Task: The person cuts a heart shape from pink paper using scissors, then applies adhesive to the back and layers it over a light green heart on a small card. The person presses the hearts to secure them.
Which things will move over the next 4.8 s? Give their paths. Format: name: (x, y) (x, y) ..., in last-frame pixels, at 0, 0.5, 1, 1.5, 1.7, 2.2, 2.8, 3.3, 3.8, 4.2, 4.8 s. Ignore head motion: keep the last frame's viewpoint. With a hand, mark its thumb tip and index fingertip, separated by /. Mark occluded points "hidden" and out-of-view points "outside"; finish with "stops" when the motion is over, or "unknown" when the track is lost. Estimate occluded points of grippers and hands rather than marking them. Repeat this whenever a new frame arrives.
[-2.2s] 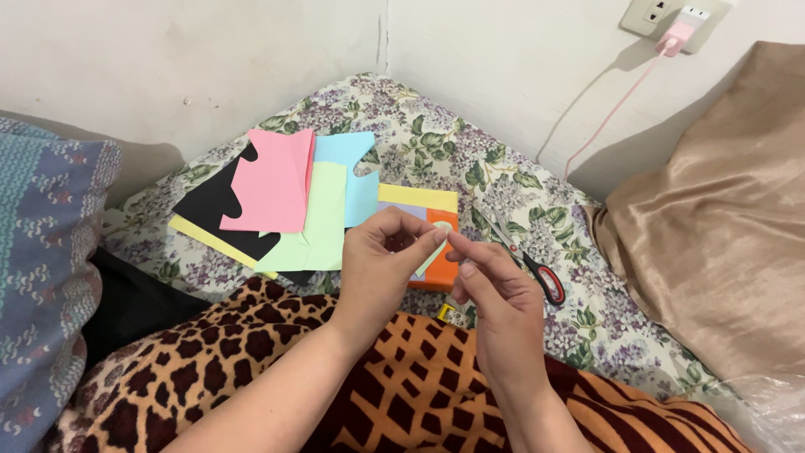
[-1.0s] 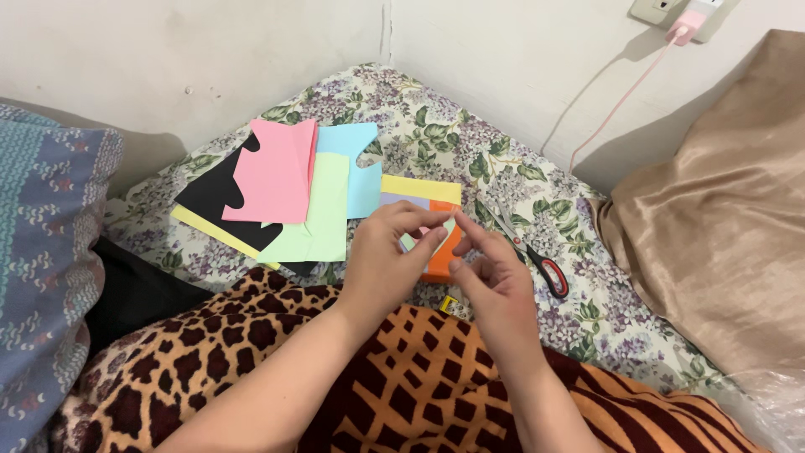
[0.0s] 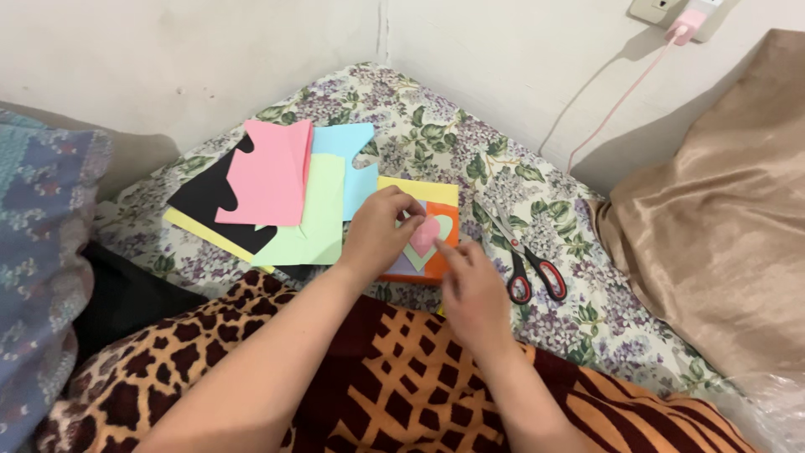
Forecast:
small pink paper heart: (425, 234) (432, 233) (434, 231) (434, 232) (451, 239) (461, 242) (461, 246) (458, 245) (440, 229) (450, 238) (469, 232)
left hand: (420, 220)/(416, 218) (428, 216)/(424, 219) (434, 225)/(424, 224) (428, 220)/(424, 221) (442, 228)/(441, 226) (455, 220)/(448, 208) (467, 232)/(457, 236) (463, 233)/(454, 235) (440, 215)/(436, 216) (448, 227)/(451, 218) (456, 228)/(453, 222)
right hand: (449, 274)/(436, 239) (448, 277)/(425, 246) (448, 278)/(424, 243) (458, 260)/(456, 233) (466, 242)/(461, 238) (476, 239)/(472, 243) (475, 239)/(473, 248) (473, 241)/(471, 248) (448, 260)/(476, 229) (455, 257)/(460, 249) (467, 244)/(473, 237)

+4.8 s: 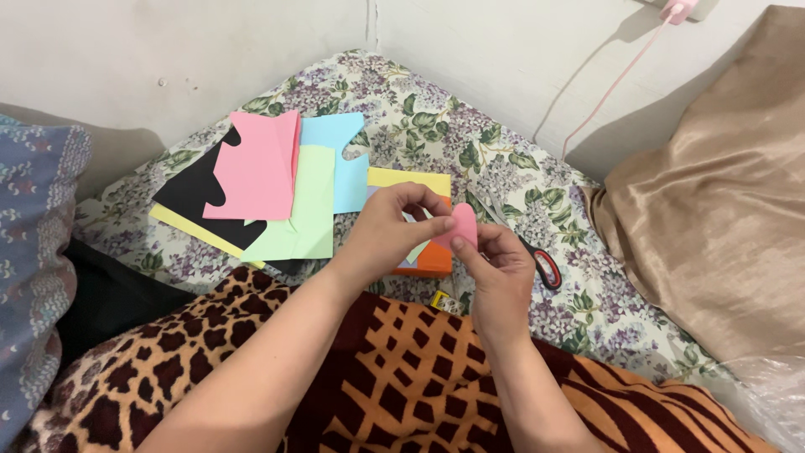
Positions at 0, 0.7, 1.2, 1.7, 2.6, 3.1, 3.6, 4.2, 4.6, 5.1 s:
small pink paper heart: (459, 228) (449, 206) (407, 194) (407, 192) (402, 192) (404, 187) (402, 191) stops
left hand: (446, 224)/(443, 218) (433, 203)/(425, 202) (402, 185)/(398, 181) (401, 185)/(398, 179) (399, 183)/(399, 180) (395, 178)/(391, 175) (390, 184)/(388, 180) stops
right hand: (458, 240)/(464, 233) (472, 236)/(458, 214) (442, 252)/(446, 231) (439, 255)/(446, 232) stops

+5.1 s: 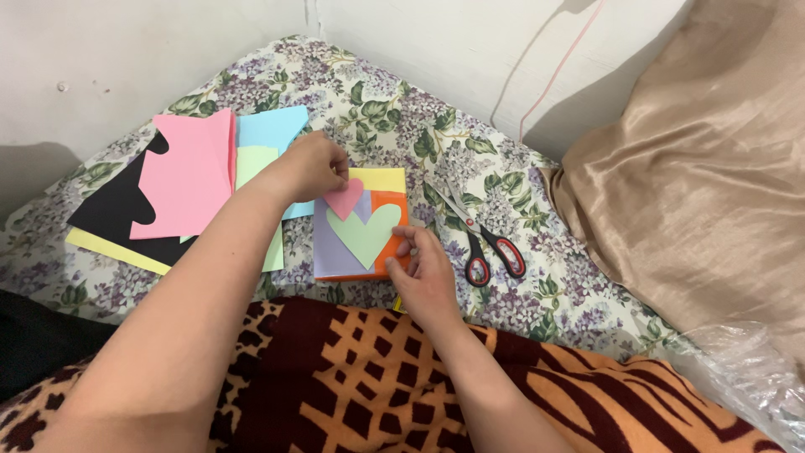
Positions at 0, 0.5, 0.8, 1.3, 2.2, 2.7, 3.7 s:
small pink paper heart: (343, 198) (347, 198) (353, 195) (332, 201) (319, 201) stops
light blue paper sheet: (275, 138) (275, 138) (275, 138) (275, 138) (275, 138) (245, 141) (384, 206)
left hand: (341, 185)/(338, 180) (340, 187)/(339, 179) (362, 202)/(346, 172) (343, 230)/(325, 190) (257, 210)/(261, 168) (261, 177)/(262, 177) (348, 263)/(353, 255)
right hand: (388, 263)/(395, 233) (389, 263)/(396, 234) (388, 263)/(395, 234) (381, 263)/(381, 236) (375, 228)/(374, 185) (454, 216)/(464, 193) (422, 246)/(410, 238)

